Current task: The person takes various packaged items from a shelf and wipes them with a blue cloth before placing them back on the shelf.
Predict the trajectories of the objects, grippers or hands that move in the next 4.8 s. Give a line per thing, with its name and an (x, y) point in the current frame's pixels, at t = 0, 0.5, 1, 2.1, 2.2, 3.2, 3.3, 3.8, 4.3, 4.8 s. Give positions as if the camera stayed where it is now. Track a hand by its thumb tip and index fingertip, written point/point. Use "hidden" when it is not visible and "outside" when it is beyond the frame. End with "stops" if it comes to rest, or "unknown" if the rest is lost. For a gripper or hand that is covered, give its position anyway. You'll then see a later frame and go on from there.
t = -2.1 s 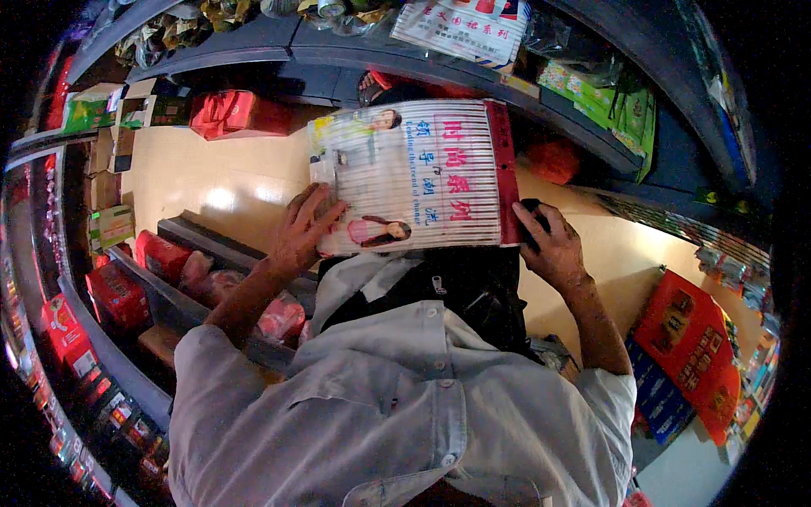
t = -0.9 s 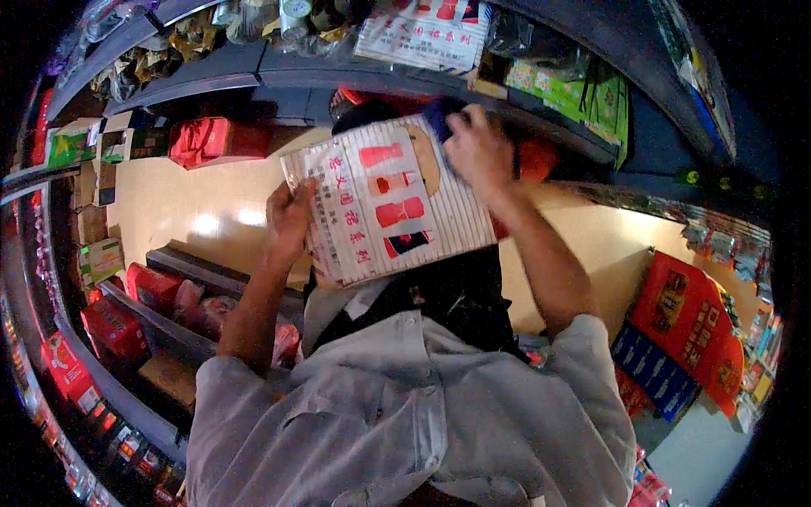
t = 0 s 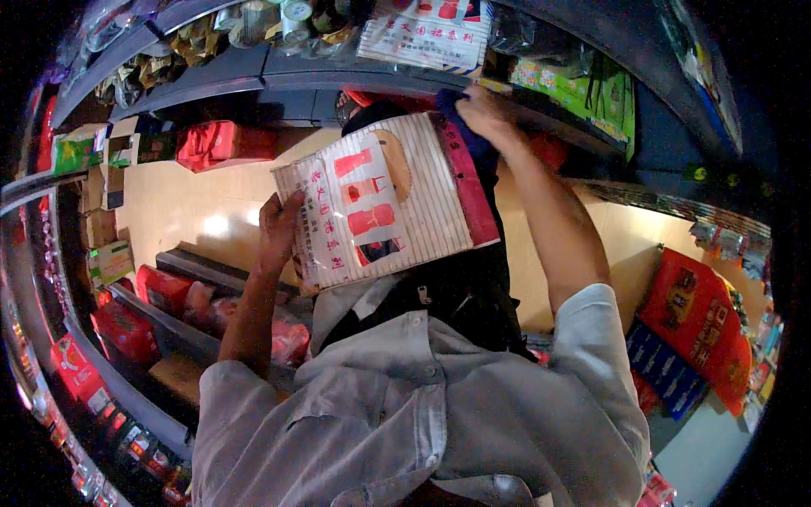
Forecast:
white striped apron package with maroon header: (384, 198) (384, 199) (387, 196) (393, 197) (399, 196) (395, 210) stops
dark blue cloth: (466, 127) (443, 123) (471, 172) (473, 163) (495, 150) (451, 129) (450, 140) (459, 126) (451, 144) (451, 139)
left hand: (301, 193)/(307, 190) (300, 191)/(304, 189) (349, 178)/(347, 147) (427, 120)/(421, 104) (439, 121)/(434, 106) (429, 129)/(431, 131) (434, 129)/(436, 132) (431, 120)/(443, 117) (435, 115)/(444, 113) (438, 115)/(449, 111)
right hand: (464, 100)/(467, 95) (444, 102)/(447, 94) (481, 175)/(486, 151) (483, 177)/(490, 153) (501, 153)/(510, 131) (456, 150)/(450, 124) (460, 171)/(449, 146) (463, 158)/(454, 128) (464, 178)/(447, 149) (462, 173)/(447, 148)

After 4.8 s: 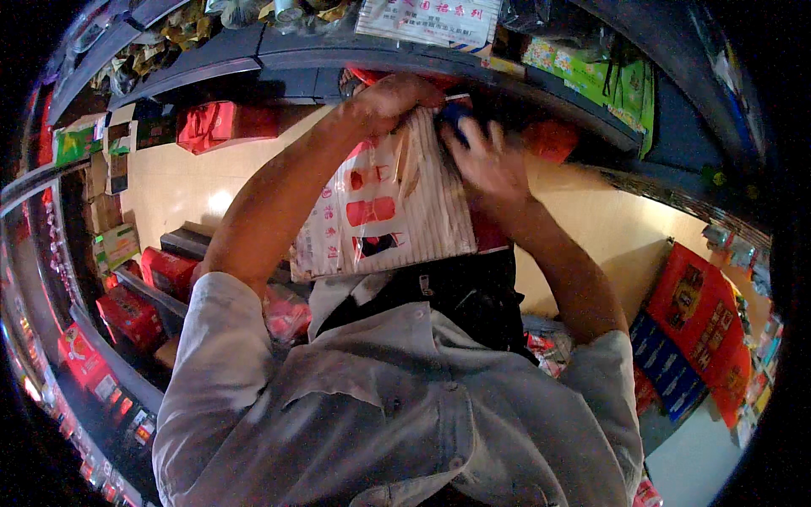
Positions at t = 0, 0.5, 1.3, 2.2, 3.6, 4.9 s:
white striped apron package with maroon header: (395, 194) (397, 194) (389, 193) (388, 194) (390, 187) (319, 188)
dark blue cloth: (456, 120) (476, 223) (476, 188) (463, 152) (505, 189) (492, 196)
left hand: (443, 95)/(455, 90) (446, 103)/(456, 89) (435, 169)/(452, 158) (427, 176)/(443, 156) (302, 183)/(274, 176) (164, 291)/(131, 240)
right hand: (468, 157)/(452, 130) (495, 257)/(472, 239) (491, 194)/(481, 166) (474, 161)/(465, 145) (517, 170)/(511, 146) (470, 196)/(479, 154)

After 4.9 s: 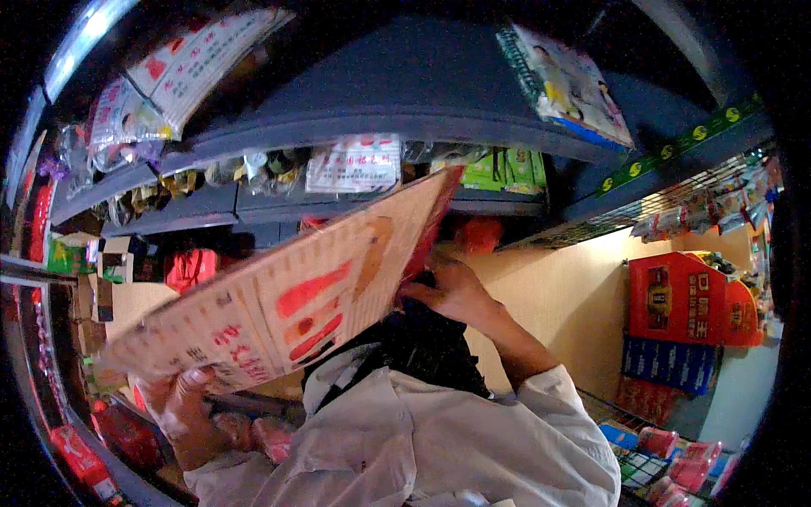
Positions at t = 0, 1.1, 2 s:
white striped apron package with maroon header: (310, 285) (570, 128) (577, 93)
dark blue cloth: (419, 286) (434, 273) (434, 273)
left hand: (219, 344)/(204, 306) (550, 134)/(535, 120) (552, 81)/(525, 68)
right hand: (406, 292)/(408, 263) (643, 146)/(628, 129) (596, 81)/(598, 73)

